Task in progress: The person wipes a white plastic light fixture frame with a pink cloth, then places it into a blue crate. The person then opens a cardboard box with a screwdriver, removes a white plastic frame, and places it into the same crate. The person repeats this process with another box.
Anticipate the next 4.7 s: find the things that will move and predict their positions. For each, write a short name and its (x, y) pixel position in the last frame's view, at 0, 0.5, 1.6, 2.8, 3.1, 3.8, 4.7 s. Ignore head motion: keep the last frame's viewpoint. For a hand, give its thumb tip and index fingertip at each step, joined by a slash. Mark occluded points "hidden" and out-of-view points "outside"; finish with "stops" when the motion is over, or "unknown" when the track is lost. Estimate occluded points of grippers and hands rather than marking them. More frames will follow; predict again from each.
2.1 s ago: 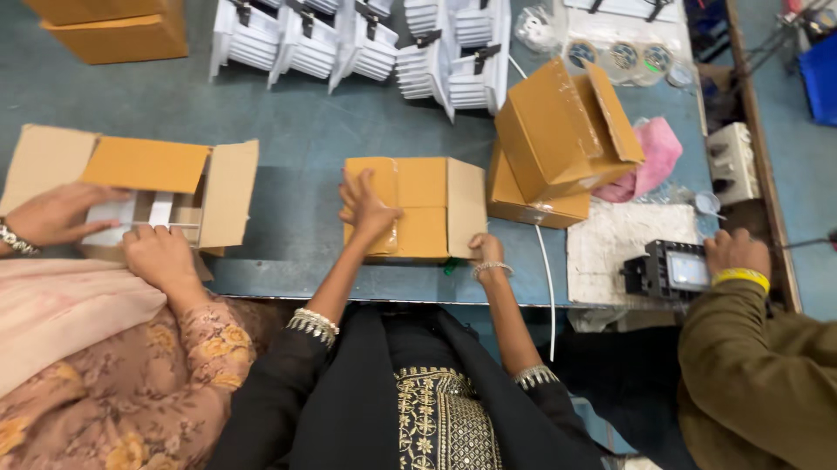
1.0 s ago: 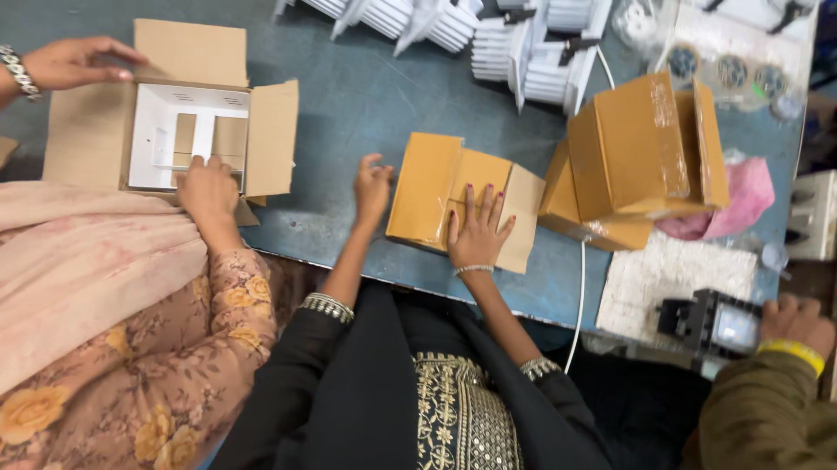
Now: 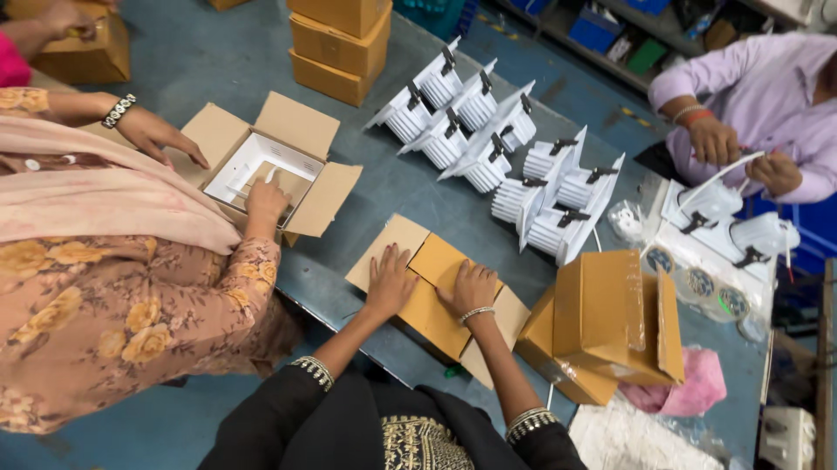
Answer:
white mounting bracket strip: hidden hidden (442, 276) (393, 264) (389, 258) (386, 266) (397, 257)
left hand: (411, 276)/(401, 247) (433, 290)/(426, 277) (387, 324)/(403, 304) (396, 266)/(407, 268) (373, 242)/(406, 259) (391, 263)/(400, 265) (406, 266)/(397, 265)
right hand: (436, 288)/(468, 262) (489, 240)/(504, 245) (435, 288)/(447, 272) (415, 274)/(411, 273) (394, 308)/(397, 313) (415, 270)/(396, 291) (392, 307)/(400, 321)

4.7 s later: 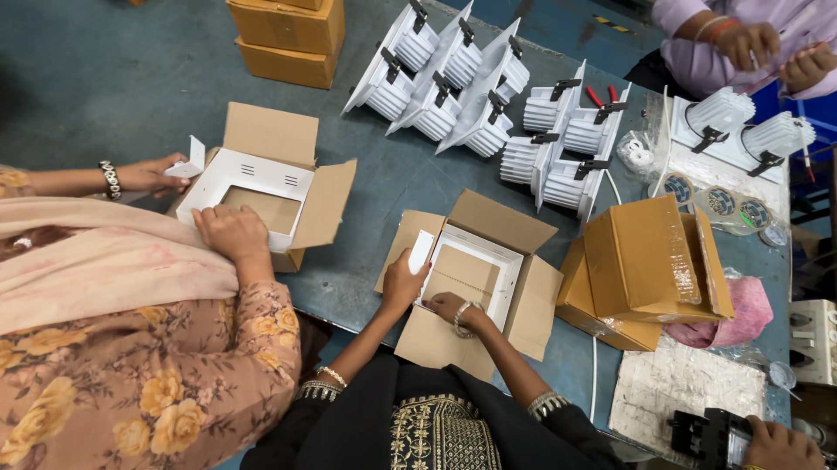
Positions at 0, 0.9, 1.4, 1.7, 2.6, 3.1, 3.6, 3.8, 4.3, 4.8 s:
small brown cardboard box: (467, 282) (469, 282) (466, 284) (466, 285) (468, 294) (478, 293) (474, 289) (474, 290) (477, 294) (477, 302)
right hand: (421, 301)/(431, 313) (435, 301)/(447, 298) (517, 280)/(523, 272) (509, 268)/(522, 269) (518, 264)/(529, 261) (505, 281)/(518, 263) (516, 260)/(527, 257) (517, 262)/(526, 258) (526, 256)/(529, 256) (526, 254)/(536, 252)

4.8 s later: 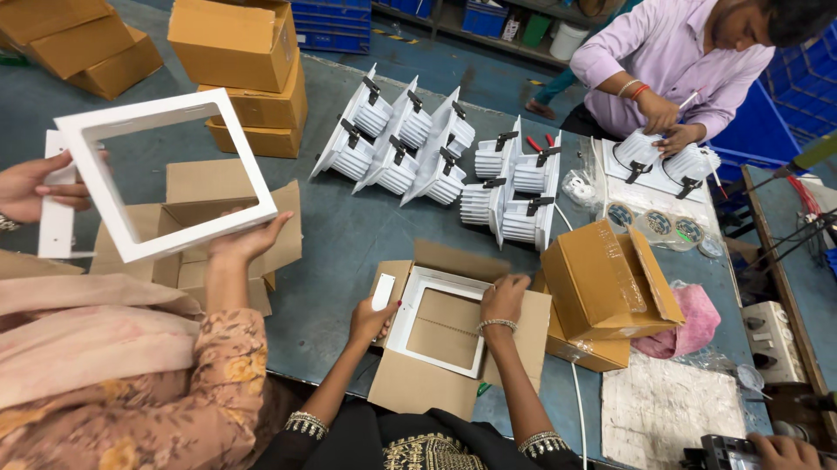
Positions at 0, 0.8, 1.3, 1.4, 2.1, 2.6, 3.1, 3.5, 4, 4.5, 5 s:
small brown cardboard box: (442, 326) (459, 332) (457, 336) (452, 332) (453, 321) stops
white square light fixture frame: (441, 321) (444, 325) (455, 315) (460, 309) (442, 293) (457, 305) (454, 300) (448, 307) (445, 322) stops
white mounting bracket strip: (382, 296) (396, 297) (395, 298) (396, 296) (392, 265) (389, 238) (382, 225) (364, 242) (365, 253) (357, 250) (355, 256)
left hand: (399, 304)/(390, 314) (412, 306)/(402, 315) (407, 305)/(400, 309) (406, 304)/(400, 310) (398, 284)/(414, 292) (403, 260)/(402, 247) (396, 239)/(401, 237) (380, 253)/(389, 257) (383, 261)/(385, 278) (379, 257)/(384, 272) (378, 266)/(385, 274)
right hand: (491, 285)/(500, 283) (485, 320)/(492, 298) (503, 316)/(496, 316) (510, 311)/(503, 312) (506, 296)/(515, 274) (527, 310)/(502, 300) (523, 316)/(486, 294) (514, 325)/(498, 285) (514, 308)/(501, 297) (519, 328)/(505, 301) (528, 333)/(511, 310)

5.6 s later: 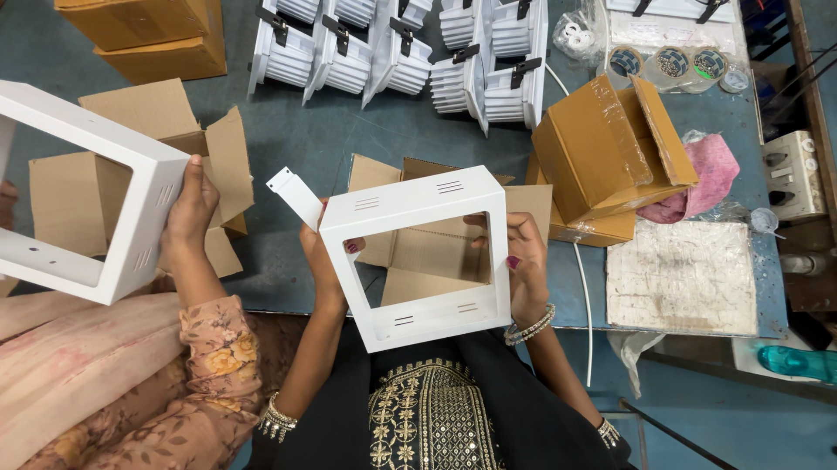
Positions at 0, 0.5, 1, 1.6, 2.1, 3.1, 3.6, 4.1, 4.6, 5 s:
white square light fixture frame: (417, 257) (416, 262) (421, 263) (425, 267) (420, 269) (411, 265) (434, 263) (443, 254) (449, 247) (459, 242)
white mounting bracket strip: (299, 200) (295, 202) (297, 203) (299, 207) (292, 209) (288, 208) (295, 207) (347, 179) (374, 206) (383, 220)
left hand: (334, 209)/(340, 206) (328, 209)/(337, 215) (327, 208)/(338, 217) (328, 212)/(340, 220) (324, 215)/(336, 216) (323, 214)/(331, 214) (327, 206)/(341, 212) (364, 192)/(384, 199) (393, 212)/(408, 209) (402, 214)/(414, 204)
right hand: (526, 259)/(492, 216) (519, 247)/(491, 225) (509, 258)/(493, 223) (515, 269)/(500, 232) (515, 272)/(497, 233) (506, 244)/(488, 230) (516, 236)/(501, 223) (501, 224)/(488, 226) (505, 212)/(480, 211) (506, 215)/(485, 203)

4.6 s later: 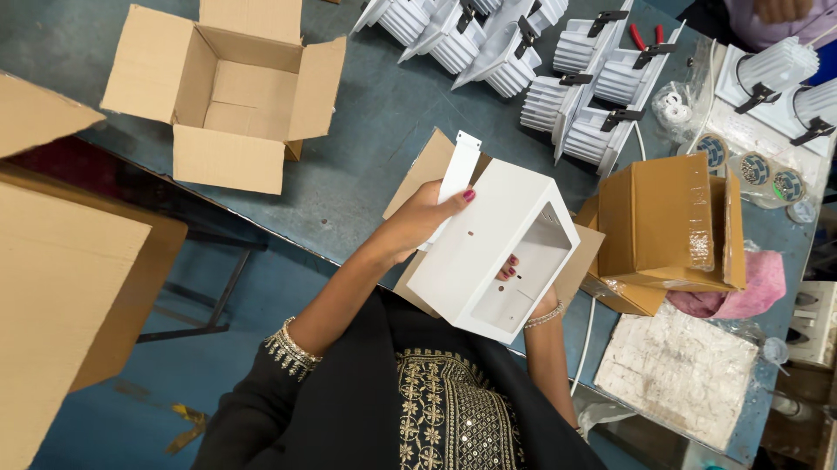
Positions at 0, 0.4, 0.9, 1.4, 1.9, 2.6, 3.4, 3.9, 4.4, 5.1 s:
white square light fixture frame: (494, 251) (504, 250) (510, 245) (504, 237) (503, 227) (498, 230) (471, 227) (481, 229) (481, 226) (477, 200)
white mounting bracket strip: (452, 183) (455, 200) (457, 206) (452, 198) (447, 188) (437, 185) (406, 165) (420, 165) hidden hidden
left hand: (471, 196)/(480, 199) (479, 201)/(489, 197) (483, 206)/(495, 193) (481, 194)/(489, 179) (471, 179)/(475, 166) (461, 176)/(464, 164) (420, 173)/(434, 181) (431, 175)/(444, 189) (428, 196)/(456, 196) (421, 214)/(454, 209)
right hand: (554, 241)/(530, 230) (550, 244)/(533, 225) (536, 251)/(509, 230) (531, 244)/(492, 222) (522, 245)/(467, 235) (519, 246)/(460, 240) (537, 251)/(512, 242) (549, 254)/(518, 257) (597, 262)/(576, 226) (467, 306)/(462, 275)

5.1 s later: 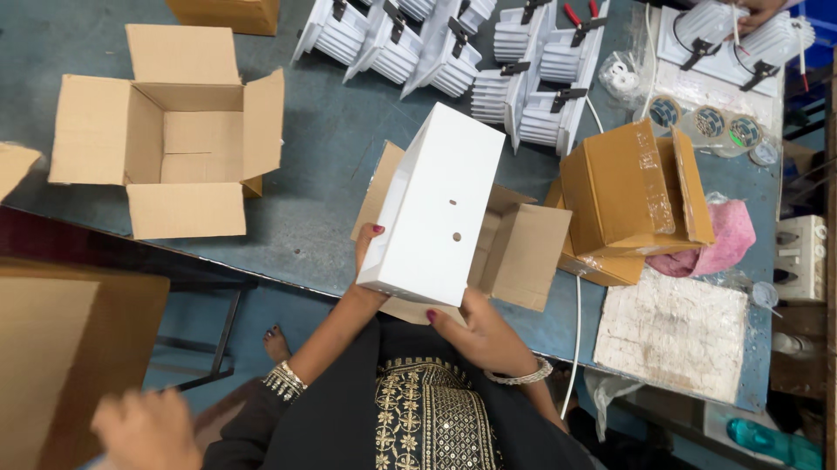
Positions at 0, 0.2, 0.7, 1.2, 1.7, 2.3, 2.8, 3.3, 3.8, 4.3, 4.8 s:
white square light fixture frame: (432, 206) (397, 198) (420, 229) (448, 291) (319, 431) outside outside outside outside outside outside
left hand: (382, 230)/(417, 218) (390, 236)/(443, 225) (425, 257)/(471, 251) (424, 318)/(443, 313) (343, 424)/(353, 406) outside outside outside outside outside outside
right hand: (436, 314)/(429, 284) (396, 310)/(397, 286) (413, 312)/(413, 298) (479, 407)/(466, 399) outside outside unknown

